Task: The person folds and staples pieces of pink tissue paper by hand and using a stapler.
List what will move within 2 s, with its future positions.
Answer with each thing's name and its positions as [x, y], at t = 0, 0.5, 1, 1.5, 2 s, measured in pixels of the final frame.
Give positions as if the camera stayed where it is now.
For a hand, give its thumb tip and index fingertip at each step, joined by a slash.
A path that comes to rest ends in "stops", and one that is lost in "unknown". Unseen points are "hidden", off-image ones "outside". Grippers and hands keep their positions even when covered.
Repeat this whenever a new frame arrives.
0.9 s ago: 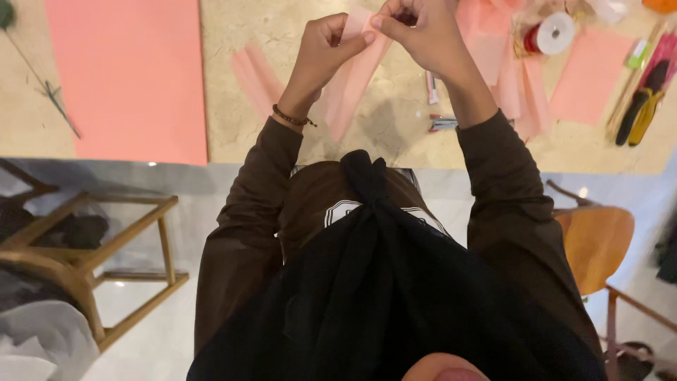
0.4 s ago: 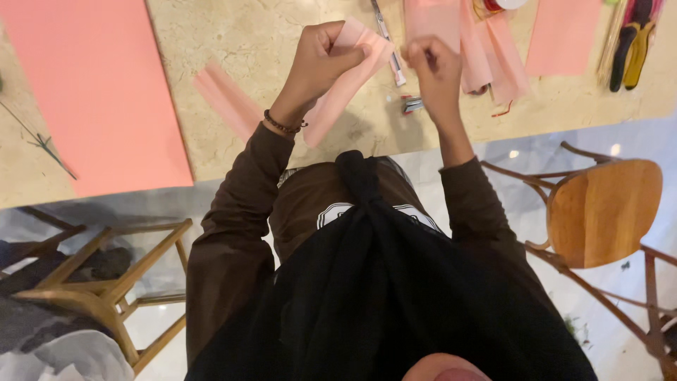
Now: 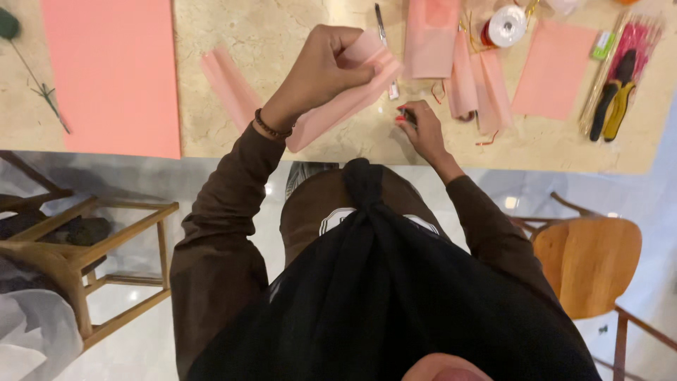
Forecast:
folded pink tissue paper sheet: [343, 102] [291, 127] [300, 101] [292, 75] [281, 47]
small red and metal stapler: [407, 116] [454, 116] [458, 109] [436, 83] [410, 54]
left hand: [374, 78]/[337, 73] [418, 131]/[365, 119] [418, 117]/[386, 109] [408, 95]/[374, 85] [392, 73]/[356, 46]
right hand: [396, 123]/[402, 111] [433, 151]/[428, 115] [434, 144]/[459, 116] [415, 115]/[439, 96] [391, 84]/[412, 71]

